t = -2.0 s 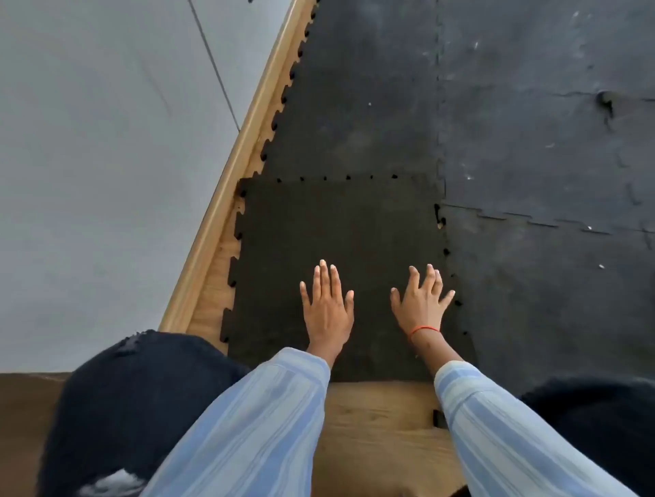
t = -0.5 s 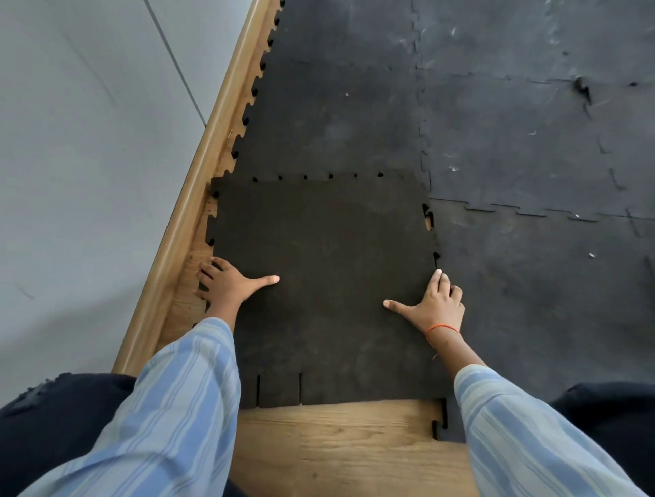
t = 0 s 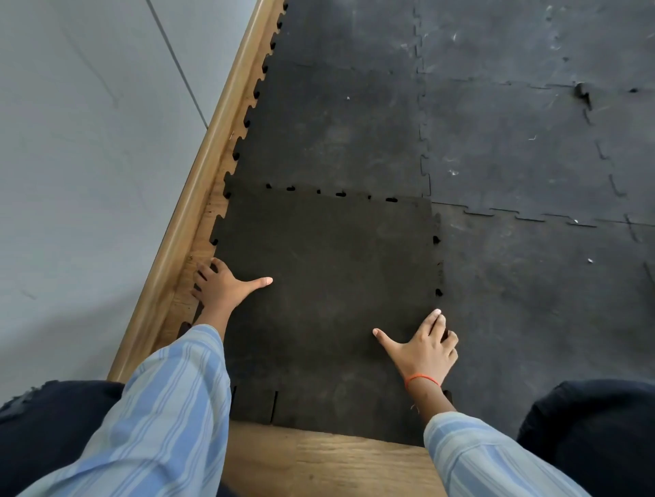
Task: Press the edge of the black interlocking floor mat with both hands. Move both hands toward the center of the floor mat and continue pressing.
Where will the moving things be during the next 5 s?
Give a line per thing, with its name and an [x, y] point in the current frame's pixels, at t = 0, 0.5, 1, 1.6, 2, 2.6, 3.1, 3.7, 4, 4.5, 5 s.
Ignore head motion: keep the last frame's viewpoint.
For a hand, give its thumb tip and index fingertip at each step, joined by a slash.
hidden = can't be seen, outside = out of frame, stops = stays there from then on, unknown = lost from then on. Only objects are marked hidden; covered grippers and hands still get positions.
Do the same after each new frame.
black interlocking floor mat tile: [322, 298] [321, 300] [318, 299] [316, 298] [317, 300] [315, 299] [306, 299] [311, 292] stops
left hand: [270, 279]/[214, 259] [266, 281]/[210, 262] [263, 283]/[208, 262] [265, 281]/[211, 255] [265, 280]/[213, 255] [264, 278]/[211, 254] [318, 281]/[276, 259] [322, 280]/[278, 259] [346, 292]/[312, 264] stops
right hand: [376, 330]/[439, 312] [384, 315]/[438, 311] [379, 301]/[434, 305] [378, 289]/[425, 293] [376, 288]/[421, 289] [370, 296]/[392, 293] [399, 318]/[441, 309] [396, 322]/[438, 310] [405, 297]/[435, 280] [408, 285]/[426, 265] [412, 330]/[436, 313]

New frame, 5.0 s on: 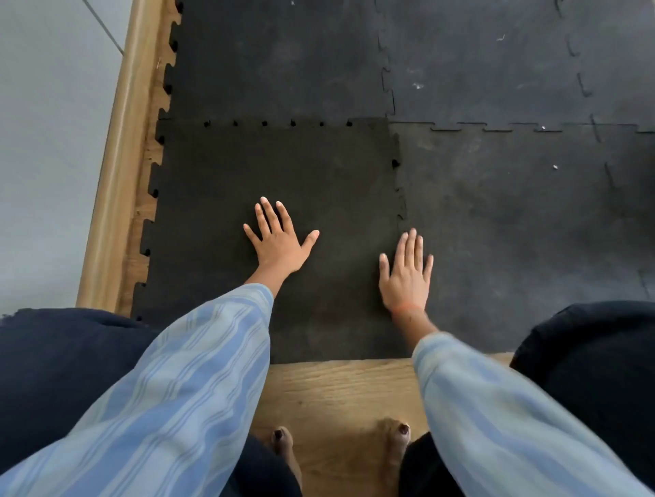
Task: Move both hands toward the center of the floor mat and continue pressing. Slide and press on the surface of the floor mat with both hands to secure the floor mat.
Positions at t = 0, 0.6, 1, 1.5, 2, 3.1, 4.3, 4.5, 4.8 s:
left hand: [315, 230]/[275, 204] [320, 225]/[277, 204] [319, 227]/[277, 206] [317, 190]/[288, 158] [316, 176]/[291, 144] [285, 161]/[261, 130] [261, 156]/[208, 128] [283, 180]/[245, 158] [311, 235]/[287, 215]
right hand: [384, 256]/[407, 237] [379, 279]/[406, 260] [368, 246]/[393, 223] [358, 177]/[385, 148] [351, 156]/[369, 130] [314, 146]/[316, 124] [345, 159]/[375, 130] [346, 175]/[373, 147] [354, 218]/[374, 197]

